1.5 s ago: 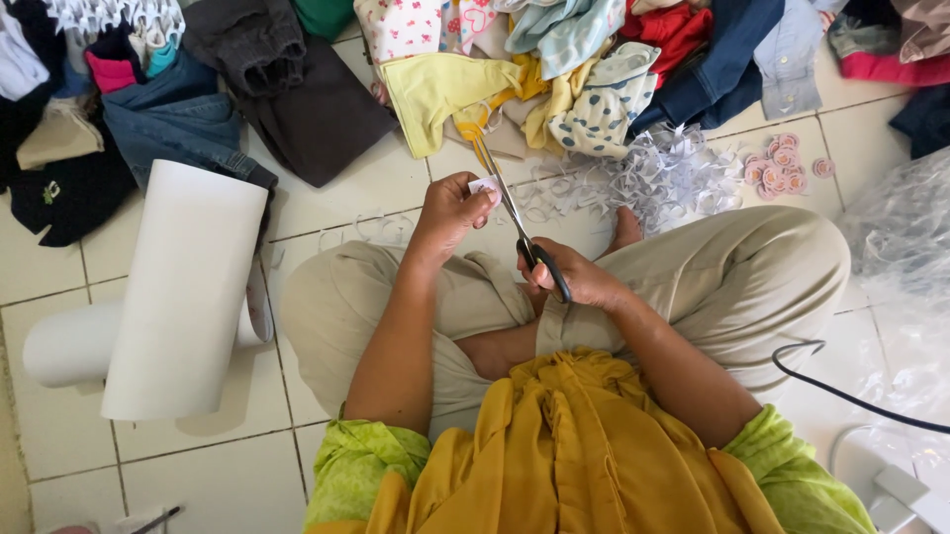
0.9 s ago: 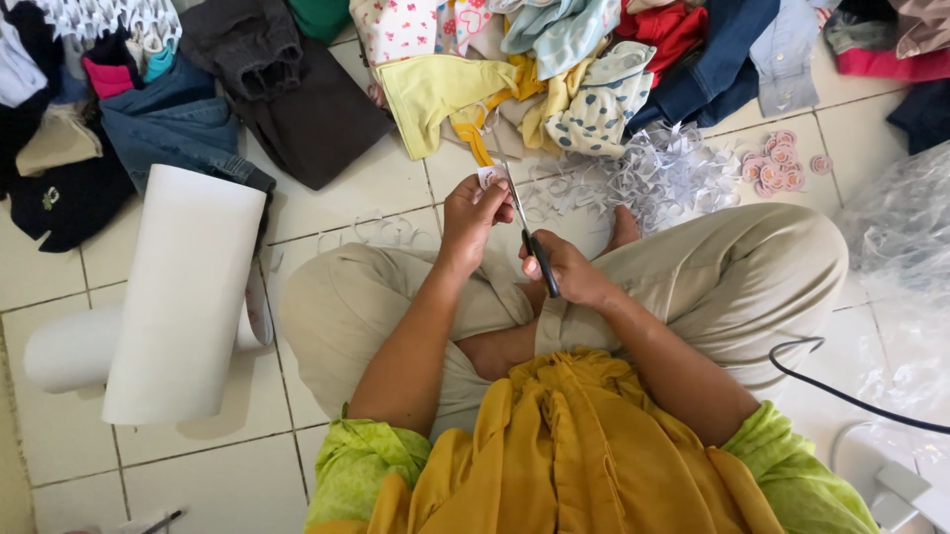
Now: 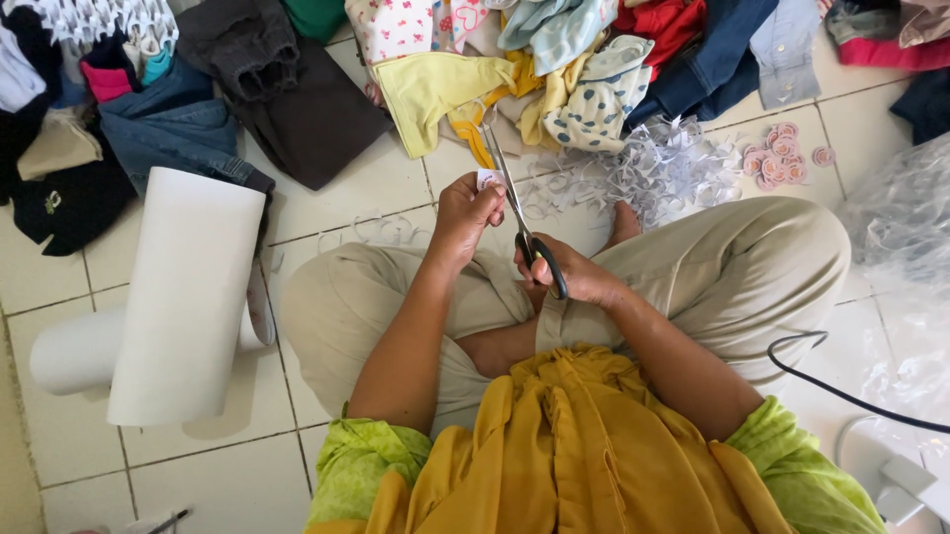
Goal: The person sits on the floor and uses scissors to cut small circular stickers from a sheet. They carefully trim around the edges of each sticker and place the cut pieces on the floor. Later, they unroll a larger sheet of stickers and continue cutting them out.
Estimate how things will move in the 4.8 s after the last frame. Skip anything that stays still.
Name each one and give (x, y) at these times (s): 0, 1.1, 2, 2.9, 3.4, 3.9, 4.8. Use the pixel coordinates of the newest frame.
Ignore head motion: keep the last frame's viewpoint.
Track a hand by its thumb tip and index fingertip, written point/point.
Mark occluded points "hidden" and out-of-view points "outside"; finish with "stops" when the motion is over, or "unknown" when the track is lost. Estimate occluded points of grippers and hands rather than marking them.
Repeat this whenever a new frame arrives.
left hand: (504, 190)/(497, 190) (494, 193)/(489, 192) (497, 182)/(489, 187) (499, 191)/(489, 194) (490, 195)/(480, 197) (490, 194)/(478, 197) (506, 190)/(499, 197)

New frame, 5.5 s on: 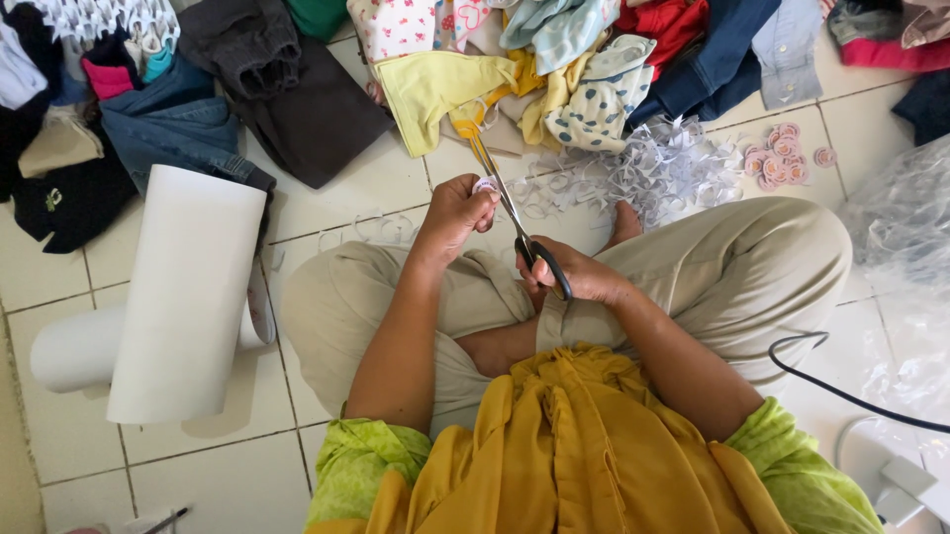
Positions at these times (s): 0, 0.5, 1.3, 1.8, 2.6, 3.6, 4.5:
left hand: (498, 199)/(488, 202) (497, 196)/(487, 200) (509, 178)/(505, 183) (509, 177)/(503, 184) (519, 186)/(511, 193) (512, 187)/(504, 193) (504, 192)/(494, 196)
right hand: (536, 262)/(530, 278) (535, 259)/(531, 278) (524, 251)/(529, 261) (519, 253)/(525, 255) (546, 256)/(512, 266) (538, 257)/(516, 266) (535, 256)/(522, 267)

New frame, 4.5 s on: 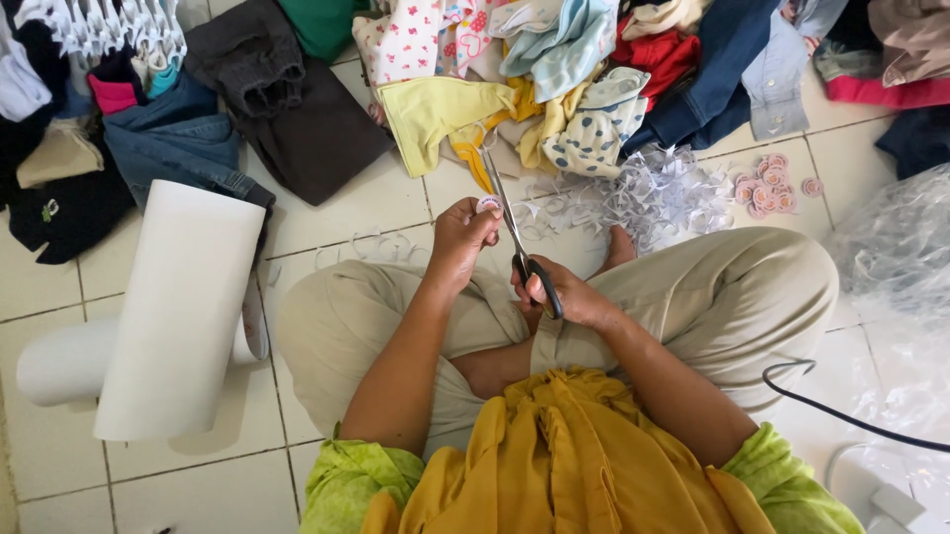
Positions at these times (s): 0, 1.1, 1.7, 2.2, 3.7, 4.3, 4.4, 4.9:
small round pink sticker: (488, 205) (485, 211) (478, 217) (476, 219) (475, 196) (467, 193) (458, 195) (546, 169)
left hand: (501, 213)/(491, 216) (495, 222)/(485, 225) (487, 229)/(477, 229) (481, 231)/(475, 229) (489, 203)/(480, 206) (474, 200)/(472, 200) (466, 199)/(465, 195) (546, 163)/(545, 163)
right hand: (531, 277)/(517, 286) (532, 285)/(527, 297) (531, 285)/(536, 297) (529, 285)/(535, 294) (520, 268)/(526, 280) (516, 280)/(539, 246) (505, 277)/(533, 240) (502, 293)/(510, 277)

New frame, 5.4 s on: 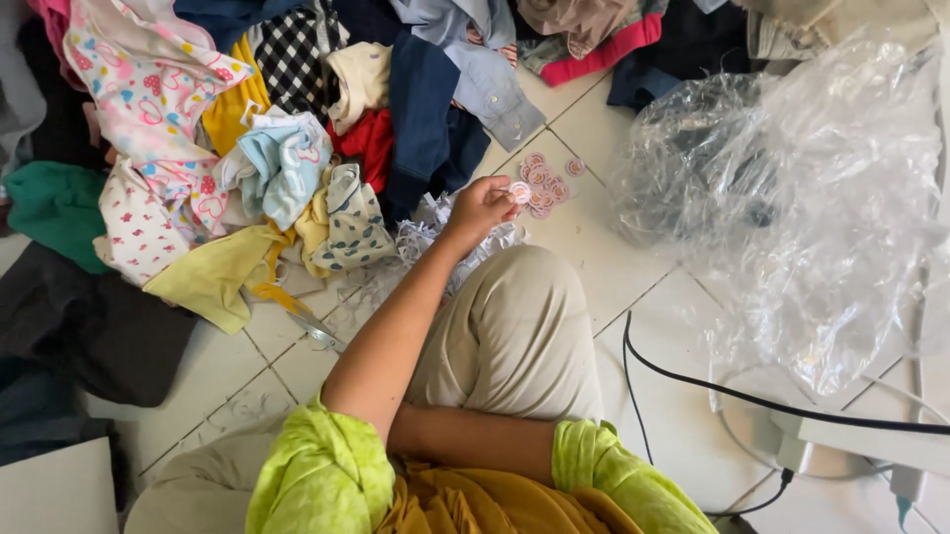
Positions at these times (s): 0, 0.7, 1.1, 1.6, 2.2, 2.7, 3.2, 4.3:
large sheet of round stickers: (56, 492) (56, 492) outside outside (111, 490) (199, 517) (277, 447) (158, 481)
left hand: (512, 197)/(505, 180) (289, 363)/(268, 346) outside outside (218, 413)/(200, 375) (212, 447)/(217, 415) (302, 389)/(307, 374) (300, 402)/(210, 419)
right hand: (412, 376)/(419, 369) (370, 402)/(389, 395) (367, 388)/(386, 383) (379, 379)/(393, 377) (335, 425)/(344, 343) (393, 322)/(379, 339) (383, 348)/(371, 348) (339, 396)/(358, 326)

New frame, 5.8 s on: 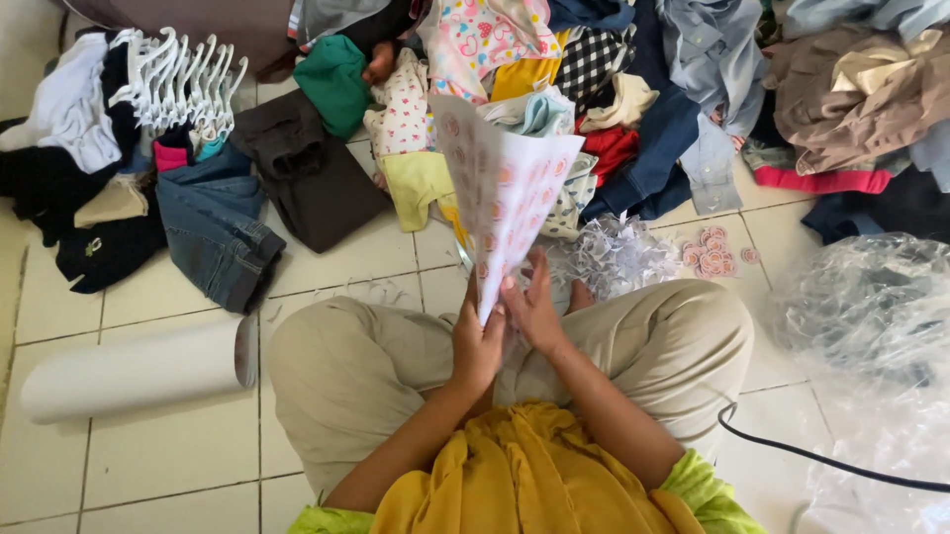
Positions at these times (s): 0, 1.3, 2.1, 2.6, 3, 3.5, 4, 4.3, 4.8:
large sheet of round stickers: (502, 193) (517, 279) (519, 301) (484, 281) (455, 252) (407, 236) (418, 221) (413, 203) (424, 188)
left hand: (504, 308)/(476, 269) (494, 315)/(494, 331) (487, 321)/(483, 334) (465, 304)/(470, 316) (448, 284)/(456, 309) (427, 274)/(430, 275) (446, 274)/(440, 267) (436, 283)/(431, 265) (414, 277)/(405, 262)
right hand: (506, 276)/(542, 246) (576, 237)/(573, 244) (620, 227)/(600, 238) (524, 271)/(521, 267) (501, 296)/(506, 299) (486, 309)/(485, 298) (495, 301)/(493, 283) (468, 324)/(493, 268) (530, 269)/(525, 258)

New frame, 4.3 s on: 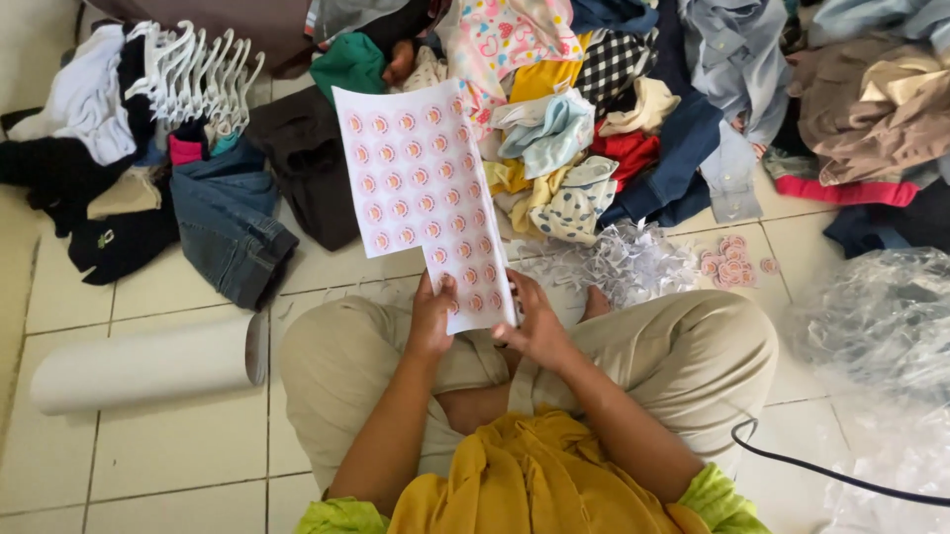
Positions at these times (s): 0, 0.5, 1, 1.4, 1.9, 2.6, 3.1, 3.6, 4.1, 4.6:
black-handled scissors: hidden (515, 324) (500, 315) (496, 310) (499, 316) (546, 252) (605, 221) (660, 203) (638, 221) (508, 304)
large sheet of round stickers: (430, 200) (441, 185) (389, 188) (415, 193) (405, 194) (400, 206) (460, 207) (506, 203) (409, 191) (419, 154)
left hand: (451, 282)/(446, 263) (428, 275)/(419, 260) (410, 265)/(396, 250) (446, 276)/(424, 246) (448, 271)/(419, 246) (482, 286)/(446, 263) (523, 322)/(488, 269) (345, 276)/(395, 255) (375, 260)/(379, 242) (380, 246)/(396, 238)
right hand: (486, 324)/(510, 268) (548, 269)/(542, 258) (519, 310)/(524, 307) (501, 333)/(525, 333) (506, 336)/(524, 324) (511, 297)/(526, 285) (560, 277)/(574, 252) (609, 258)/(623, 228) (596, 249)/(618, 241) (491, 353)/(505, 329)

